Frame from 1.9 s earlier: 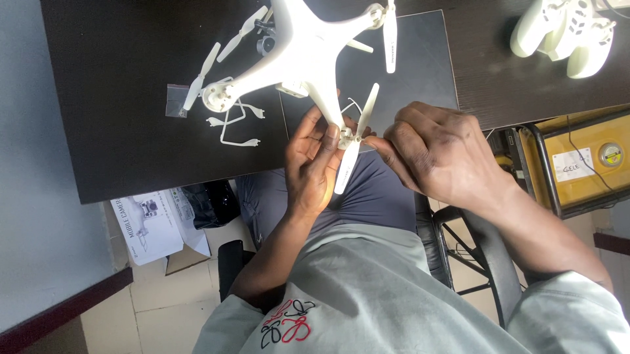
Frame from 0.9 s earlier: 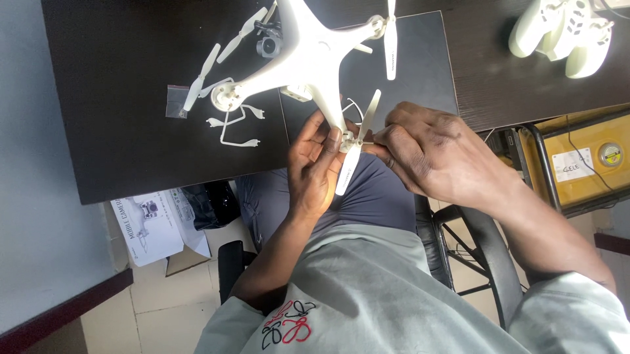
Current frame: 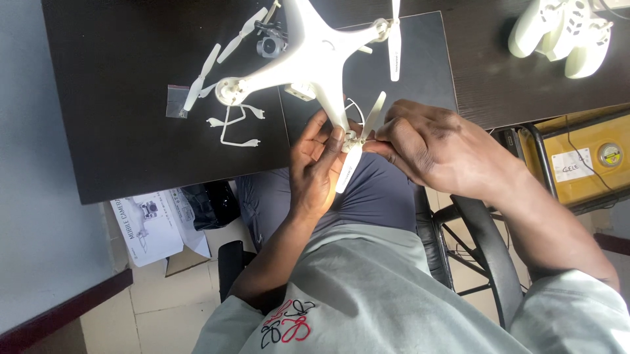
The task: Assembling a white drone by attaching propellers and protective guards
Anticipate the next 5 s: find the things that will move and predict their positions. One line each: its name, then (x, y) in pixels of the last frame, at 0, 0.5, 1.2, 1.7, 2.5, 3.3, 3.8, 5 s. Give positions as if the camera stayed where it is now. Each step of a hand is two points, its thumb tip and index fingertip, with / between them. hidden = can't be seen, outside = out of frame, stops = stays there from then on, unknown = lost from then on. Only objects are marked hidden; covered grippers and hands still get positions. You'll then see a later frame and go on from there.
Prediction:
left hand: (340, 130)/(346, 109) (336, 130)/(340, 105) (335, 132)/(334, 100) (337, 130)/(342, 110) (336, 134)/(340, 113) (340, 137)/(342, 112) (334, 133)/(344, 115) (340, 131)/(345, 109)
right hand: (368, 148)/(401, 145) (386, 150)/(399, 137) (363, 142)/(396, 147) (382, 143)/(400, 139) (376, 158)/(401, 158) (372, 151)/(389, 138) (365, 146)/(387, 140) (370, 154)/(394, 146)

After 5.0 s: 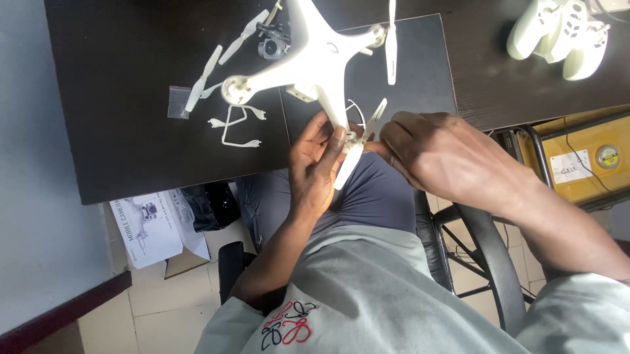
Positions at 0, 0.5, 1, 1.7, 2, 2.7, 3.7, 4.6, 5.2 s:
white drone: (321, 53) (320, 50) (321, 54) (320, 55) (324, 58) (301, 37) (306, 40) (302, 36) (313, 62)
small screwdriver: hidden hidden hidden (382, 139) (393, 126) (416, 99) (440, 131) (410, 168) (419, 127)
left hand: (342, 131)/(346, 110) (343, 129)/(350, 111) (341, 132)/(342, 109) (342, 131)/(349, 112) (344, 133)/(351, 120) (326, 107)/(333, 83) (333, 115)/(327, 86) (332, 117)/(330, 81) (323, 139)/(327, 107)
right hand: (372, 154)/(396, 146) (393, 139)/(401, 134) (408, 138)/(407, 150) (383, 138)/(388, 139) (370, 149)/(386, 142) (422, 114)/(407, 83) (423, 128)/(412, 138) (385, 169)/(381, 171) (425, 92)/(423, 83)

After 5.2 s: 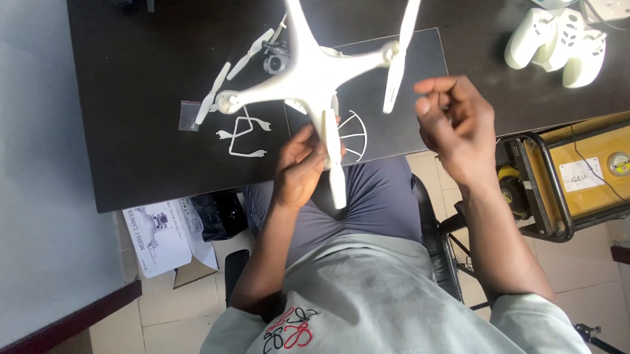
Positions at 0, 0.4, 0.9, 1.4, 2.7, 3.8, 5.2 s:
white drone: (314, 75) (319, 85) (307, 44) (267, 88) (246, 95) (194, 95) (153, 115)
small screwdriver: (415, 135) (421, 113) (410, 112) hidden hidden hidden hidden
white propeller: (337, 53) (337, 53) (337, 53) (337, 53) (337, 53) (363, 59) (354, 64)
small drone camera module: (277, 62) (277, 62) (277, 62) (277, 62) (277, 62) (277, 62) (325, 19)
left hand: (324, 147)/(328, 117) (299, 151)/(322, 129) (266, 130)/(311, 90) (312, 121)/(311, 102) (287, 126)/(286, 113) (241, 121)/(243, 110) (203, 140)/(207, 125)
right hand: (420, 102)/(418, 93) (394, 115)/(396, 107) (378, 98)/(381, 80) (321, 138)/(335, 147) (370, 57)/(369, 58) (378, 78)/(372, 81) (321, 31)/(342, 16)

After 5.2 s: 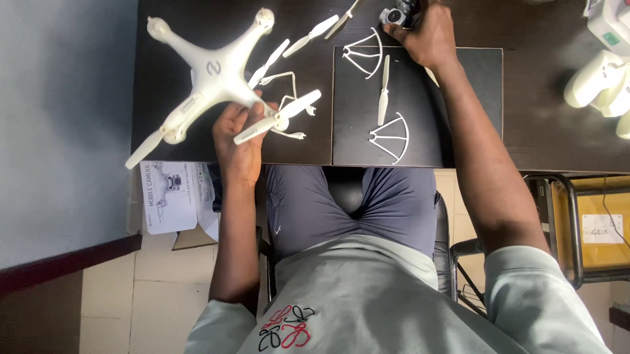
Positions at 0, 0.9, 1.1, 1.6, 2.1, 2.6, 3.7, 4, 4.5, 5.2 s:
white drone: (216, 73) (160, 30) (171, 32) (226, 31) (234, 35) (238, 35) (240, 37) (215, 34) (192, 40) (245, 67)
small screwdriver: hidden hidden hidden hidden hidden hidden (465, 70) (459, 70) (406, 53) (431, 74)
white propeller: (431, 75) (431, 75) (431, 75) (431, 75) (431, 75) (431, 75) (442, 62) (442, 69) stops
white landing skid: (286, 117) (289, 108) (315, 99) stops
left hand: (259, 107)/(261, 95) (210, 68)/(216, 66) (221, 69)/(225, 62) (268, 69)/(271, 65) (276, 72)/(276, 64) (279, 72)/(279, 64) (279, 78)/(282, 71) (258, 72)/(261, 67) (238, 77)/(241, 70) (283, 106)/(285, 96)
right hand: (385, 26)/(409, 16) (326, 110)/(300, 94) (336, 99)/(321, 78) (397, 88)/(399, 89) (393, 100)/(389, 98) (401, 101)/(394, 95) (441, 69)/(441, 77) (447, 78)/(445, 75) (400, 60)/(397, 51) (416, 75)/(413, 70)

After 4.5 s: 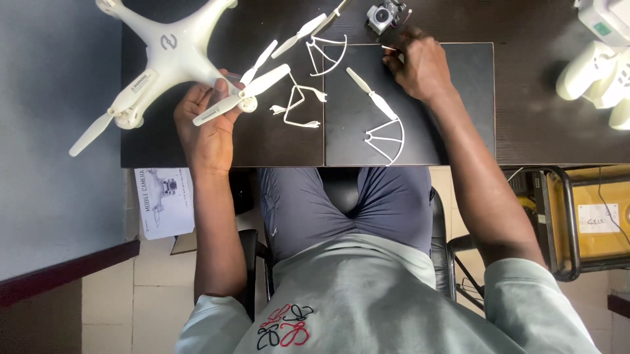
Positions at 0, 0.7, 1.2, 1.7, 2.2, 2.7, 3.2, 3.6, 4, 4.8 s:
white drone: (173, 48) (230, 73) (278, 65) (311, 62) (319, 60) stops
small screwdriver: (396, 51) (421, 73) (438, 84) (397, 127) (394, 131) (405, 130) (410, 133) (414, 135) (409, 134) (405, 133)
left hand: (222, 84)/(227, 76) (271, 112)/(273, 101) (310, 111)/(313, 105) (346, 111)/(342, 98) (354, 109)/(349, 99) (357, 109)/(352, 100) (348, 111)/(348, 109) stops
right hand: (389, 59)/(386, 50) (405, 75)/(403, 69) (408, 86)/(407, 87) (364, 130)/(363, 124) (369, 129)/(366, 128) (373, 131)/(368, 126) (409, 130)/(394, 116) (404, 137)/(401, 125) (399, 136)/(397, 123) (396, 135)/(395, 125)

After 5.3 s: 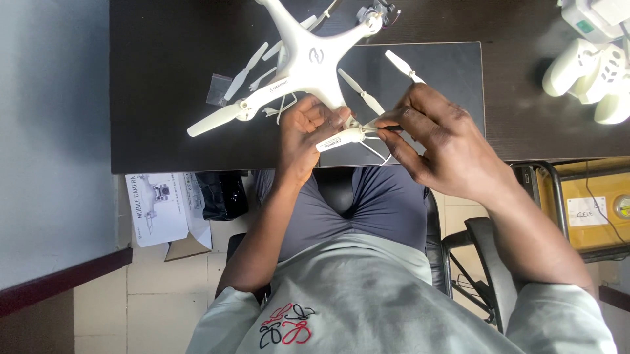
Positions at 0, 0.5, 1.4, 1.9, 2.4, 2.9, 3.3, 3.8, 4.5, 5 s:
white drone: (312, 60) (311, 59) (315, 59) (317, 59) (315, 59) (314, 59) (316, 60) (318, 61) (325, 60) (331, 59)
left hand: (348, 115)/(343, 109) (346, 113)/(344, 110) (350, 113)/(347, 109) (350, 112)/(348, 106) (354, 118)/(347, 105) (350, 113)/(346, 109) (351, 109)/(346, 112) (357, 120)/(350, 99) (365, 134)/(354, 103) (372, 147)/(355, 97)
right hand: (382, 133)/(378, 120) (384, 132)/(379, 120) (380, 129)/(386, 119) (380, 128)/(386, 114) (378, 126)/(390, 113) (375, 125)/(390, 113) (371, 122)/(389, 111) (393, 132)/(387, 116) (393, 135)/(394, 119) (403, 136)/(401, 122)

